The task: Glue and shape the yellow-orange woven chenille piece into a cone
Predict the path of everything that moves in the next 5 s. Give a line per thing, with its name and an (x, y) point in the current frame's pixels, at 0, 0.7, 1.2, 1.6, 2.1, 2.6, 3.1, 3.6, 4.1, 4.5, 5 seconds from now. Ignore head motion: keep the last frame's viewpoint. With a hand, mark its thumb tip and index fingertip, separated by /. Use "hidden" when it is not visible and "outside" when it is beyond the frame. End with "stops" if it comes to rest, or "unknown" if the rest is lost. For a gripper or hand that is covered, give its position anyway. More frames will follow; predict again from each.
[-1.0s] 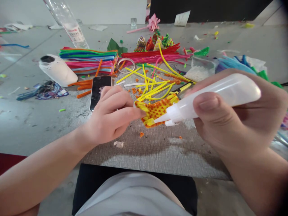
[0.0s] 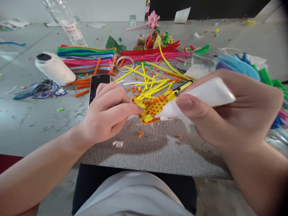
yellow-orange woven chenille piece: (154, 107) (155, 108) (155, 109) (157, 108) (154, 97) (151, 94) (151, 95) (148, 89) (147, 88) (155, 92) (152, 104)
translucent white glue squeeze bottle: hidden hidden hidden hidden hidden hidden (243, 45) (219, 68) (211, 75) stops
left hand: (130, 106)/(142, 113) (134, 108)/(142, 113) (135, 109)/(141, 113) (133, 108)/(140, 112) (124, 100)/(134, 103) (123, 98)/(131, 99) (121, 99)/(130, 101) (119, 92)/(125, 94) (120, 92)/(125, 92) (129, 97)/(132, 95) (137, 109)/(141, 106)
right hand: (176, 97)/(203, 116) (176, 94)/(197, 109) (185, 90)/(205, 104) (199, 81)/(210, 106) (225, 61)/(234, 86) (245, 37)/(224, 66) (231, 45)/(226, 56) unknown

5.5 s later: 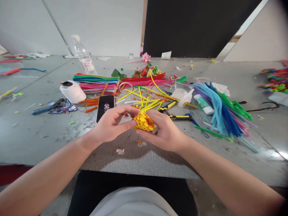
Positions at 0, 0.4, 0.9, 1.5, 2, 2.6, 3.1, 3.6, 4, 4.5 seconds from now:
yellow-orange woven chenille piece: (144, 122) (144, 122) (142, 127) (139, 126) (139, 126) (142, 127) (141, 122) (141, 121) (140, 121) (142, 117)
left hand: (137, 123)/(140, 114) (136, 123)/(138, 119) (137, 130)/(139, 126) (137, 132)/(135, 128) (137, 132)/(136, 130) (138, 132)/(140, 124) (138, 127)/(135, 122) (138, 126)/(133, 121) (138, 126)/(135, 120) (139, 123)/(135, 116)
right hand: (138, 131)/(146, 128) (141, 127)/(145, 125) (145, 128)/(140, 125) (145, 131)/(144, 131) (145, 131)/(144, 129) (147, 129)/(148, 127) (147, 129)/(146, 122) (151, 124)/(150, 122) (151, 121)/(151, 122) (149, 121)/(151, 121)

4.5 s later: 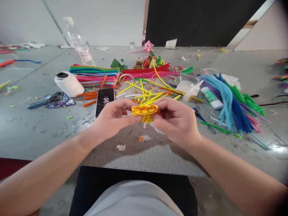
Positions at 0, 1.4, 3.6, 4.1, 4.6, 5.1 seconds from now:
yellow-orange woven chenille piece: (145, 112) (137, 106) (136, 104) (142, 108) (141, 110) (139, 104)
left hand: (142, 119)/(137, 111) (137, 107)/(132, 107) (136, 108)/(131, 107) (142, 112)/(137, 111) (140, 109)/(133, 116) (135, 98)/(135, 106)
right hand: (153, 117)/(155, 116) (170, 90)/(171, 97) (180, 101)/(188, 99) (155, 109)/(160, 115) (146, 110)/(157, 122) (147, 114)/(144, 112)

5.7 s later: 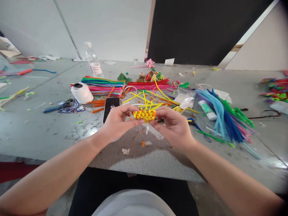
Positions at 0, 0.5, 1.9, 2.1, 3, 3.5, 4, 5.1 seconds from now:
yellow-orange woven chenille piece: (144, 115) (147, 120) (144, 121) (146, 125) (148, 130) (147, 128) (145, 132) (144, 129)
left hand: (145, 123)/(140, 114) (145, 127)/(142, 120) (146, 126)/(139, 122) (145, 133)/(145, 119) (144, 135)/(145, 127) (144, 133)/(143, 127) (149, 139)/(145, 133) (150, 139)/(146, 129)
right hand: (151, 122)/(154, 118) (152, 126)/(154, 121) (148, 129)/(149, 124) (150, 129)/(148, 126) (150, 135)/(152, 130) (153, 135)/(154, 129) (152, 139)/(153, 133) (152, 133)/(151, 131)

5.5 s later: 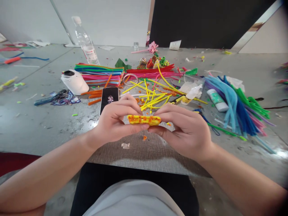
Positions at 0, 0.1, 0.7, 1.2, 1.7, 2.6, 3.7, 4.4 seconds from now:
yellow-orange woven chenille piece: (144, 120) (144, 121) (144, 112) (150, 122) (150, 125) (146, 119) (133, 99) (135, 105)
left hand: (152, 132)/(143, 126) (153, 134)/(143, 128) (146, 120)/(143, 114) (153, 131)/(150, 124) (154, 133)/(150, 128) (150, 128)/(148, 118) (133, 100)/(128, 96) (137, 106)/(133, 102)
right hand: (150, 129)/(152, 126) (151, 127)/(154, 128) (151, 123)/(157, 119) (154, 129)/(155, 122) (154, 129)/(156, 129) (157, 124)/(157, 121) (156, 128)/(156, 123) (156, 141)/(153, 141)

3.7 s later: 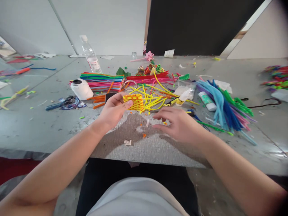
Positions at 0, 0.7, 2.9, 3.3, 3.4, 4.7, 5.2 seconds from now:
yellow-orange woven chenille piece: (134, 102) (134, 108) (138, 109) (132, 113) (131, 114) (128, 132) (128, 132)
crumpled white tissue: (223, 86) (223, 86) (274, 22) (137, 102) (133, 101) (137, 106) (138, 103)
left hand: (134, 102)/(130, 99) (137, 108)/(134, 105) (141, 108)/(137, 106) (139, 107)/(136, 104) (139, 107)/(136, 103) (137, 101)/(134, 110) (142, 105)/(138, 104)
right hand: (154, 126)/(154, 122) (154, 138)/(152, 138) outside/(263, 42) (140, 106)/(141, 111) (138, 107)/(140, 111) (137, 106)/(137, 110) (137, 101)/(148, 110)

